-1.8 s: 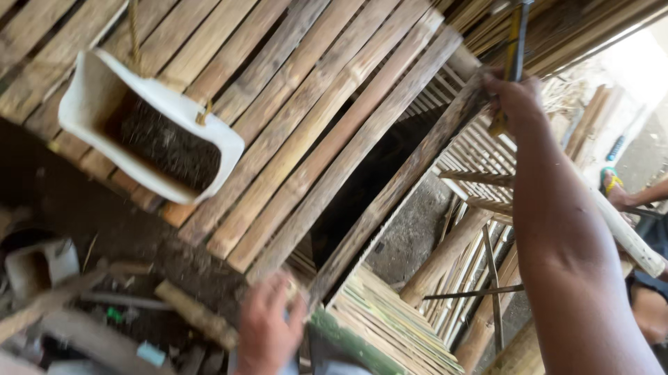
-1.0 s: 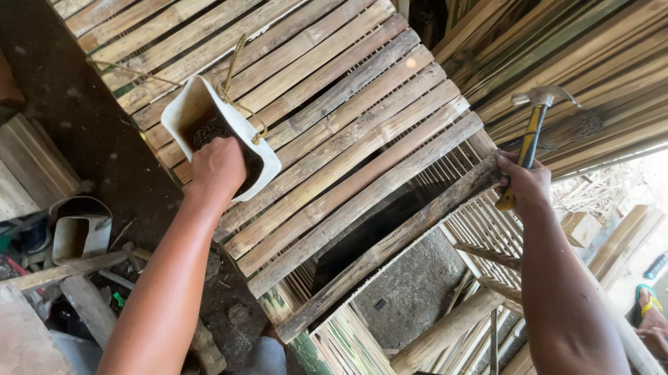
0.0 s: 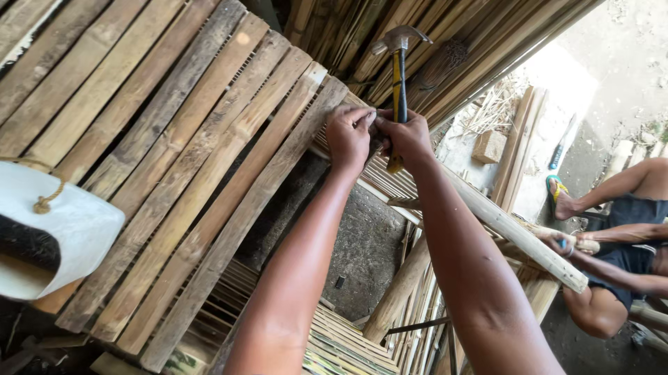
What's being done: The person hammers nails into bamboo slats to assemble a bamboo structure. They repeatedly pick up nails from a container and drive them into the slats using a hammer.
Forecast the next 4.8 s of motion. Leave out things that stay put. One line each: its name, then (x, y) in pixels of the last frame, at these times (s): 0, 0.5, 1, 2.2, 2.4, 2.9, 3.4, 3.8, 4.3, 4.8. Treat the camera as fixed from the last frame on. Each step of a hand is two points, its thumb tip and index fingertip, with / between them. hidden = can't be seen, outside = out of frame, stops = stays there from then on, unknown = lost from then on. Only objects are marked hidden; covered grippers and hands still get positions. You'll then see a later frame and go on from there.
claw hammer with yellow and black handle: (399, 92) (420, 156) (426, 170) (437, 161) (405, 201) (404, 169) (233, 249) (159, 273) (299, 249) (417, 184)
left hand: (371, 114)/(371, 112) (372, 124)/(374, 121) (366, 140)/(345, 126) (364, 153)/(357, 167) (367, 155)/(358, 166) (361, 142)/(352, 146) (39, 210)/(24, 184) (83, 211)/(85, 225) (222, 221)/(215, 216) (386, 120)/(384, 118)
right hand: (378, 119)/(379, 117) (410, 185)/(410, 198) (421, 198)/(420, 215) (425, 194)/(428, 199) (425, 225)/(424, 219) (396, 210)/(396, 225) (234, 293)/(235, 305) (156, 327)/(168, 338) (293, 296)/(286, 282) (403, 226)/(395, 234)

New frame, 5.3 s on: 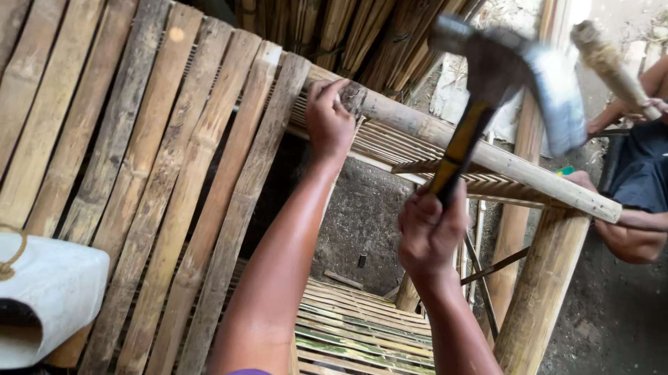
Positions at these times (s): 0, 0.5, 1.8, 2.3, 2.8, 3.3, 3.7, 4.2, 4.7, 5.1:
claw hammer with yellow and black handle: (464, 135) (392, 138) (265, 335) (295, 366) (293, 342) (299, 369) (306, 354) outside (313, 366) (302, 338)
left hand: (338, 101)/(347, 83) (303, 131)/(305, 110) (65, 238)/(69, 241) (155, 341)/(153, 329) (236, 365)/(229, 362) (243, 362)/(221, 359) (271, 374)/(248, 374) (271, 373)/(250, 368) (280, 372)/(257, 359) outside/(245, 374)
right hand: (413, 176)/(406, 180) (382, 177)/(377, 190) outside outside outside outside outside outside outside outside/(330, 363)

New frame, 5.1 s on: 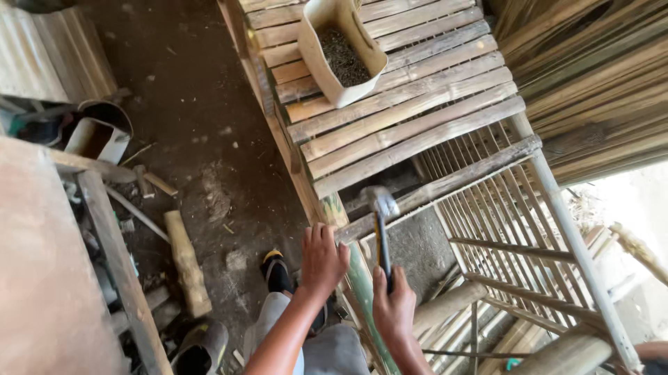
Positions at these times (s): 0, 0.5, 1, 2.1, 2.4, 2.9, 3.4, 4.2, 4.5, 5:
claw hammer with yellow and black handle: (382, 242) (388, 102) (388, 102) (388, 102) (388, 102) (388, 102) (391, 88) (548, 144) (532, 131) (531, 128)
green bamboo slat: hidden hidden outside outside outside outside outside (454, 156) (432, 162) (426, 163)
left hand: (342, 245)/(334, 227) (328, 22)/(331, 18) outside outside outside outside (412, 52)/(402, 34) (388, 201)/(394, 174) (359, 212)/(358, 192) (321, 232)/(311, 214)
right hand: (381, 273)/(385, 274) (412, 94)/(414, 95) outside outside outside (413, 15)/(407, 35) (381, 95)/(399, 87) (527, 138)/(538, 139) (511, 134)/(521, 134) (513, 126)/(520, 130)

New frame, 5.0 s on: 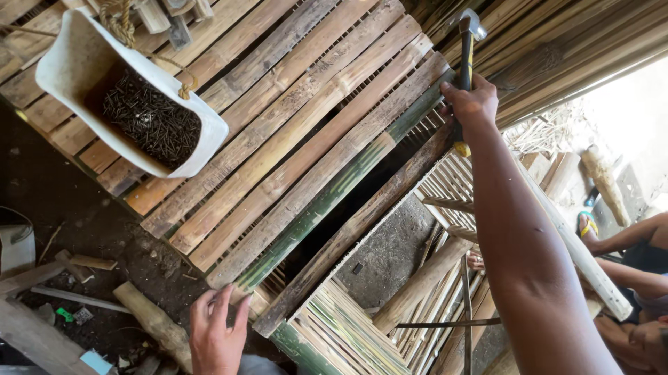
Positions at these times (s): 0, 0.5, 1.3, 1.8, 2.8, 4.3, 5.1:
claw hammer with yellow and black handle: (466, 79) (466, 75) (462, 79) (459, 79) (522, 112) (298, 191) (289, 309)
green bamboo slat: (342, 184) (337, 187) (337, 181) (316, 193) (347, 181) stops
left hand: (252, 303)/(233, 287) (245, 278)/(228, 269) (162, 116)/(163, 112) (443, 59)/(437, 64) (430, 84)/(436, 80) (176, 109)/(180, 117) (215, 281)/(219, 275)
right hand: (442, 85)/(453, 85) (445, 83)/(454, 82) (439, 84)/(448, 87) (433, 87)/(444, 88) (494, 150)/(482, 160) (315, 232)/(315, 248) (311, 332)/(322, 335)

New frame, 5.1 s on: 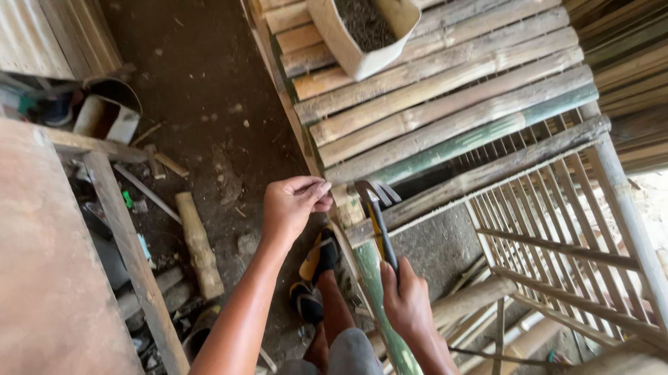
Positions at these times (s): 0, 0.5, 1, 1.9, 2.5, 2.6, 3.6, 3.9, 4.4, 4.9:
claw hammer with yellow and black handle: (381, 231) (392, 234) (383, 239) (374, 233) (434, 88) (429, 79) stops
pale tan bamboo slat: hidden hidden hidden hidden hidden hidden outside (497, 28) (418, 186) (483, 156)
left hand: (327, 181)/(330, 180) (342, 193)/(347, 185) (341, 195)/(338, 186) (348, 205)/(324, 176) (380, 18)/(384, 0) outside (449, 4)/(452, 9) (416, 177)/(404, 158) (382, 208)/(380, 182) (417, 196)/(415, 173)
right hand: (386, 266)/(392, 276) (399, 272)/(394, 288) (387, 270)/(393, 281) (391, 262)/(395, 268) (409, 123)/(439, 106) (404, 109)/(439, 90) (436, 88)/(445, 85) (437, 151)/(443, 138) (545, 178)/(581, 158) (514, 144)/(549, 134)

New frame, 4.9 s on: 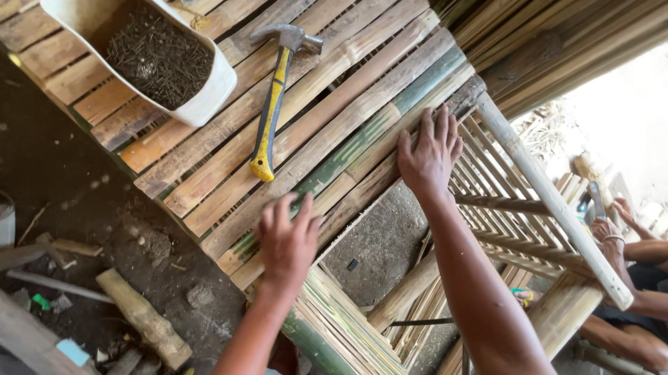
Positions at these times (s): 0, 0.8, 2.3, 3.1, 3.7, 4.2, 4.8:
claw hammer with yellow and black handle: (274, 101) (288, 93) (523, 98) (524, 105) (271, 140) (265, 181) (291, 226)
left hand: (322, 219)/(311, 197) (177, 56)/(182, 49) (451, 79)/(457, 69) (432, 57)/(448, 37) (190, 56)/(199, 62) (194, 49)/(200, 55) (182, 53)/(186, 55)
right hand: (404, 129)/(436, 106) (280, 140)/(306, 97) (504, 129)/(489, 136) (502, 138)/(484, 154) (292, 189)/(288, 207) (285, 227)/(279, 238) (314, 266)/(307, 276)

